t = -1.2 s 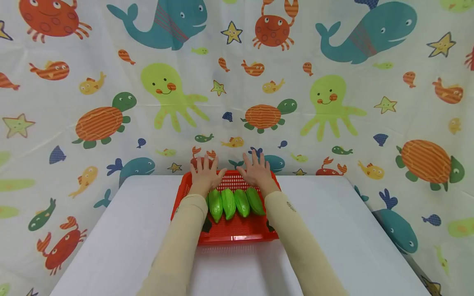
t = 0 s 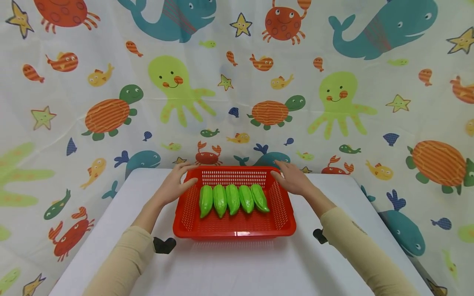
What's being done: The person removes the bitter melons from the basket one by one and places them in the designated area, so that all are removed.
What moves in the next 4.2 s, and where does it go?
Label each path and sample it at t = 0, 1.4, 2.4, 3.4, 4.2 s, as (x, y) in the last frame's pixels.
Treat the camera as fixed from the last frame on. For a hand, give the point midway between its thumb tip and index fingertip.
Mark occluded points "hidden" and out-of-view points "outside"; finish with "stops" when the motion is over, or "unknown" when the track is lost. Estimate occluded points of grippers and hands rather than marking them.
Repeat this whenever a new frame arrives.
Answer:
left hand: (192, 174) (178, 202) stops
right hand: (270, 168) (258, 173) (213, 169) (202, 170) (197, 176)

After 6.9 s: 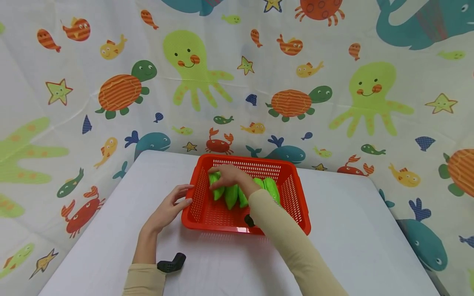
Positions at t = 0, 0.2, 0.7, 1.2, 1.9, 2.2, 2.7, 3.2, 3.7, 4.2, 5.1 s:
green bitter melon: (216, 186) (218, 183) (221, 181) (230, 175) (258, 163) (278, 164) (302, 171) (315, 179) (316, 195) stops
right hand: (204, 181) (206, 179) (210, 176) (219, 170) (251, 158) (273, 157) (299, 164) (312, 173) (310, 188) stops

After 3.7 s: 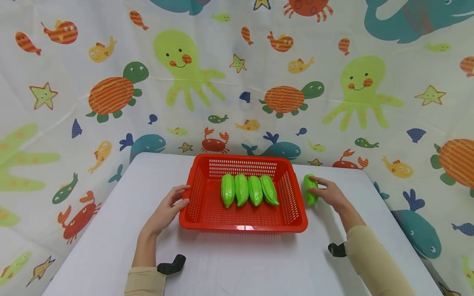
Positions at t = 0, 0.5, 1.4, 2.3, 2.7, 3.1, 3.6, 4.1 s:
right hand: (306, 183) (304, 183) (304, 182) (310, 180) (316, 174) (316, 168) (313, 158) (305, 153)

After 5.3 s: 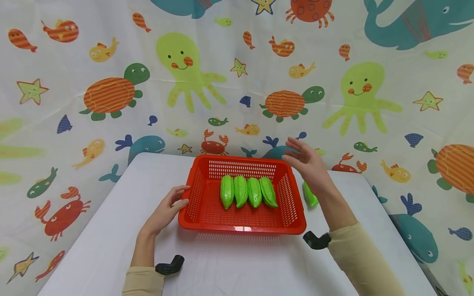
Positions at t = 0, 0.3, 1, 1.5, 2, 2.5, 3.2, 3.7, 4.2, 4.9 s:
right hand: (282, 147) (273, 144) (250, 144) (241, 150) (226, 162) (221, 175) (218, 180) (216, 182) (213, 186) (209, 190)

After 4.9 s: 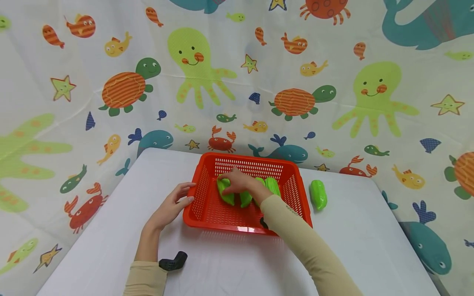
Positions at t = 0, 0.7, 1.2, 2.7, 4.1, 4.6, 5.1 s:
green bitter melon: (225, 192) (225, 192) (225, 190) (241, 159) (326, 188) (341, 196) (336, 205)
right hand: (215, 188) (215, 189) (214, 190) (234, 153) (328, 181) (343, 187) (336, 197)

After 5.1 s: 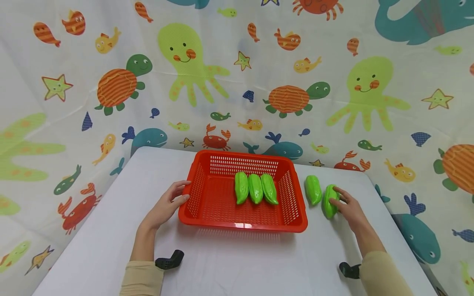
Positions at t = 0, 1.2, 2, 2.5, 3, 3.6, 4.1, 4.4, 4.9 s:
right hand: (330, 193) (326, 185) (331, 183) (344, 177) (342, 166) (327, 152) (311, 141) (300, 132) (271, 127)

